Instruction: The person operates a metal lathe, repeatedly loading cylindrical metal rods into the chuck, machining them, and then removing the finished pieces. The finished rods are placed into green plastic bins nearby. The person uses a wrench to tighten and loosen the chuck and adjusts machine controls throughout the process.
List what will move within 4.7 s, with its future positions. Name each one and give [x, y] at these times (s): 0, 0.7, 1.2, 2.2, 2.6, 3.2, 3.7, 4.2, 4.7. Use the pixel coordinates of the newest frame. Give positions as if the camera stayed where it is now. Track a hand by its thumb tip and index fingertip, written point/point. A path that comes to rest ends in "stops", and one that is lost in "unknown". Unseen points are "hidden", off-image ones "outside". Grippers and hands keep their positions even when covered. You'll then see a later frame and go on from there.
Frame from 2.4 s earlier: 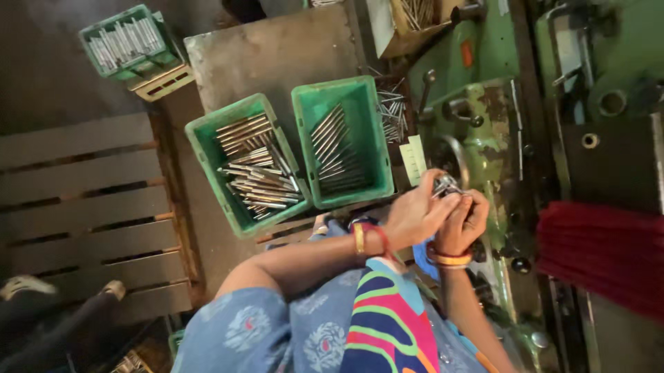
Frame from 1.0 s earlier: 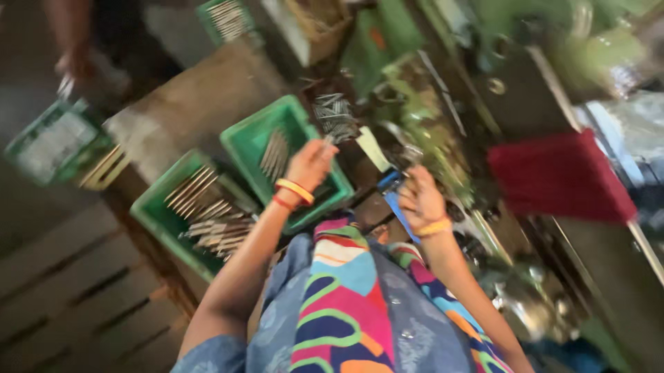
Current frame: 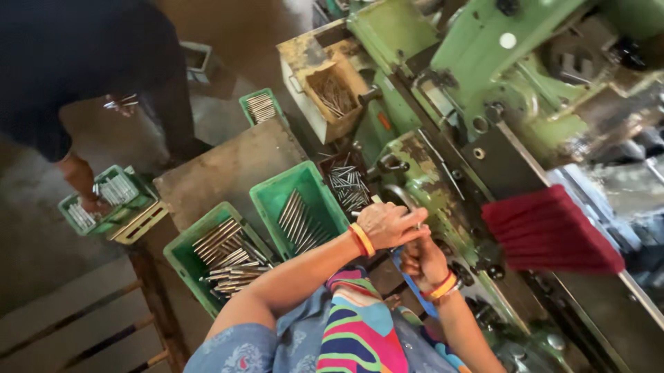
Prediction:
steel rod: [386, 220] [505, 252] [650, 211] [646, 206] [642, 195] [644, 194] [653, 189] stops
steel rod: hidden [657, 191] [657, 191] hidden hidden hidden [631, 197] [630, 197] hidden
small metal clamp collar (lathe dog): [419, 227] [514, 286] outside [642, 175] [629, 170] [633, 169] stops
left hand: [421, 229]/[415, 217] [536, 297]/[514, 279] outside [654, 167]/[636, 174] [640, 159]/[630, 173] [642, 164]/[629, 178] [644, 155]/[642, 163] [650, 156]/[640, 163] [656, 233]/[648, 211]
right hand: [427, 226]/[419, 248] [521, 284]/[502, 283] outside outside outside outside outside outside outside

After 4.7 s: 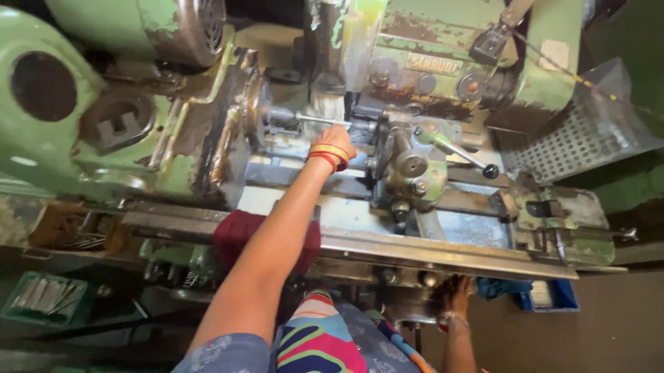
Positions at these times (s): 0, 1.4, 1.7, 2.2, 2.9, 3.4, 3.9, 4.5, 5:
steel rod: hidden outside [126, 343] [184, 322] [173, 326] [181, 321] outside outside outside
small metal clamp collar (lathe dog): hidden outside [63, 335] [141, 294] [138, 297] [149, 291] outside outside outside
U-shaped flat metal snap gauge: [119, 131] [124, 185] [160, 315] [180, 319] [175, 357] [174, 355] [131, 143] hidden hidden
left hand: [352, 150]/[338, 137] outside [96, 323]/[114, 310] [158, 294]/[180, 292] [148, 299]/[177, 294] [152, 296]/[177, 293] outside outside [139, 362]/[144, 369]
right hand: [468, 275]/[458, 275] [158, 185]/[150, 181] [187, 301]/[168, 298] [207, 315]/[196, 307] [216, 336]/[196, 336] [207, 340]/[198, 339] [169, 151]/[141, 133] [331, 321]/[335, 319] [415, 304]/[428, 321]

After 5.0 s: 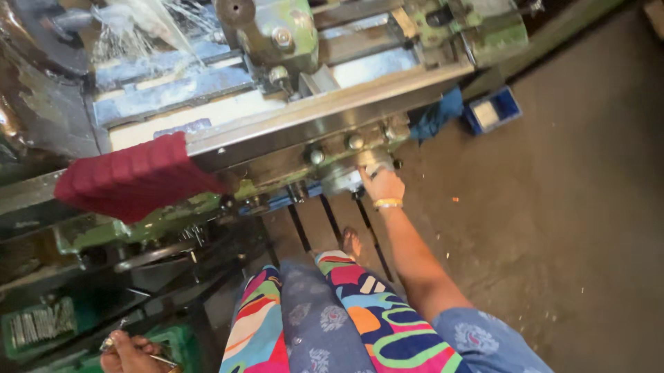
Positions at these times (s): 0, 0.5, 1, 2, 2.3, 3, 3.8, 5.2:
steel rod: [147, 355] [221, 351] [217, 266] [117, 328] [110, 338] [148, 339] [169, 334] hidden
small metal clamp collar (lathe dog): [109, 342] [183, 347] [214, 263] [135, 292] [137, 300] [149, 202] [296, 176] [307, 193]
metal handwheel with silver lever: [355, 176] [351, 177] [357, 162] stops
left hand: [115, 333]/[124, 336] [189, 337]/[196, 340] [223, 256]/[205, 267] [142, 301]/[110, 296] [136, 309]/[113, 308] [145, 321]/[136, 319] [167, 326]/[155, 328] [143, 354]/[132, 348]
right hand: [359, 168]/[377, 177] [375, 177]/[372, 170] [278, 199]/[276, 202] [153, 270]/[160, 281] [148, 278]/[162, 286] [166, 204]/[165, 202] [306, 177]/[310, 180] [314, 195]/[317, 197]

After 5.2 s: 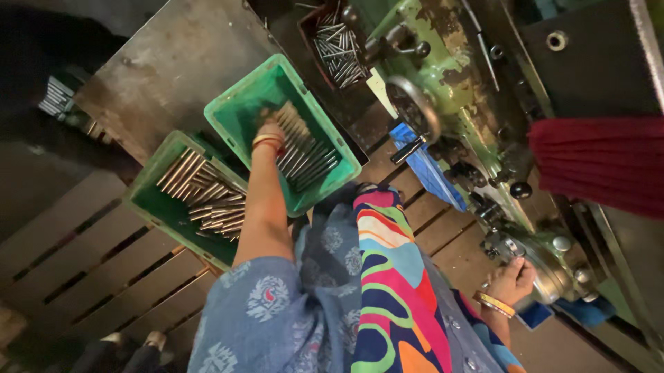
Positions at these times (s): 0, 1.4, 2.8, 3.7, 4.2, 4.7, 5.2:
steel rod: hidden [195, 187] [489, 193] outside outside outside outside
small metal clamp collar (lathe dog): [515, 249] [471, 161] [513, 219] outside outside outside outside
left hand: [283, 117]/[280, 100] [200, 174]/[206, 168] [524, 220]/[513, 207] outside outside outside outside
right hand: [518, 259]/[514, 260] [485, 167]/[478, 171] [493, 201]/[475, 216] outside outside outside outside

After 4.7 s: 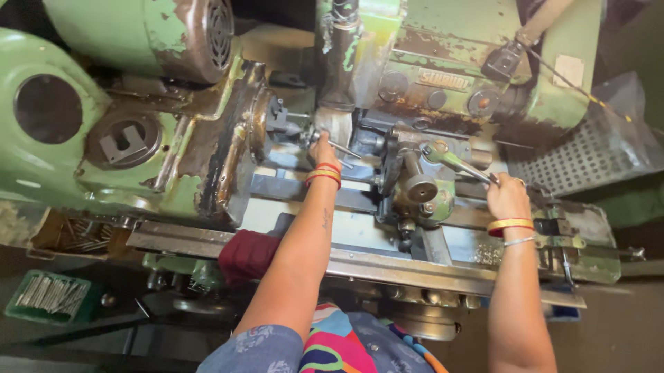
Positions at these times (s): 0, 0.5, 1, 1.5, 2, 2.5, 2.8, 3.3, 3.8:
steel rod: [336, 159] [328, 152] [329, 151] [333, 174] [296, 163] [142, 324] outside outside outside
steel rod: [340, 147] [331, 138] [333, 136] [330, 135] [330, 135] [330, 135] [330, 135] hidden hidden
small metal clamp collar (lathe dog): [308, 139] [303, 138] [300, 144] [296, 159] [303, 150] [141, 297] [98, 363] outside [58, 343]
U-shaped flat metal snap gauge: [123, 145] [123, 145] [123, 145] [123, 145] [123, 145] [123, 145] [123, 145] [149, 122] [132, 321]
left hand: [323, 121]/[327, 130] [311, 118]/[315, 123] [307, 110]/[317, 114] [308, 122]/[311, 130] [308, 167]/[300, 162] [150, 298]/[152, 297] [102, 364]/[110, 369] outside [45, 367]/[67, 345]
right hand: [488, 179]/[493, 178] [494, 177]/[495, 181] [479, 194]/[482, 200] [621, 266]/[610, 253] [460, 297]/[462, 295] [380, 308]/[384, 300] [246, 312]/[243, 297] [148, 148]/[147, 136] [158, 312]/[128, 311]

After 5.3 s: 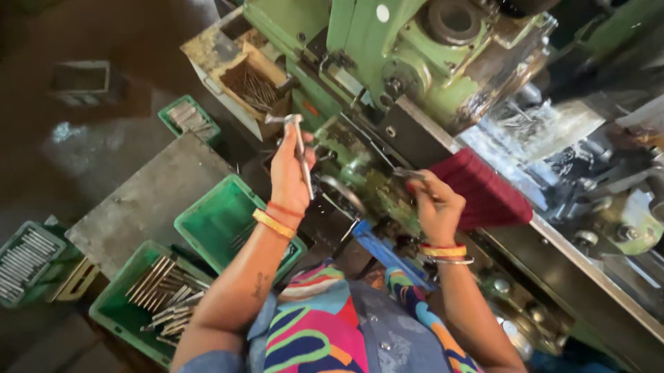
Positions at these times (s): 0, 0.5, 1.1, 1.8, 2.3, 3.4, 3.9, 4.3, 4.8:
steel rod: [303, 159] [342, 176] [262, 211] [285, 217] [344, 261] [391, 265] [328, 253] [288, 232] [321, 221]
small metal clamp collar (lathe dog): [292, 119] [341, 136] [257, 174] [285, 191] [343, 235] [413, 250] [356, 250] [326, 226] [328, 212]
U-shaped flat metal snap gauge: [409, 175] [352, 197] [455, 38] hidden hidden hidden hidden hidden hidden
metal handwheel with silver lever: [510, 335] [510, 335] [510, 335] [510, 335] [499, 332] [531, 354] hidden hidden hidden
left hand: [290, 130]/[305, 131] [335, 147]/[350, 152] [258, 182]/[258, 183] [297, 191]/[290, 204] [355, 233]/[352, 242] [424, 258]/[416, 240] [349, 251]/[356, 245] [321, 235]/[314, 217] [333, 224]/[318, 212]
right hand: [415, 184]/[411, 175] [361, 202]/[355, 193] [464, 46]/[456, 38] [483, 315]/[486, 327] [502, 330]/[498, 347] [426, 241]/[420, 246] [365, 236]/[364, 247] [338, 225]/[338, 233] [351, 207]/[349, 208]

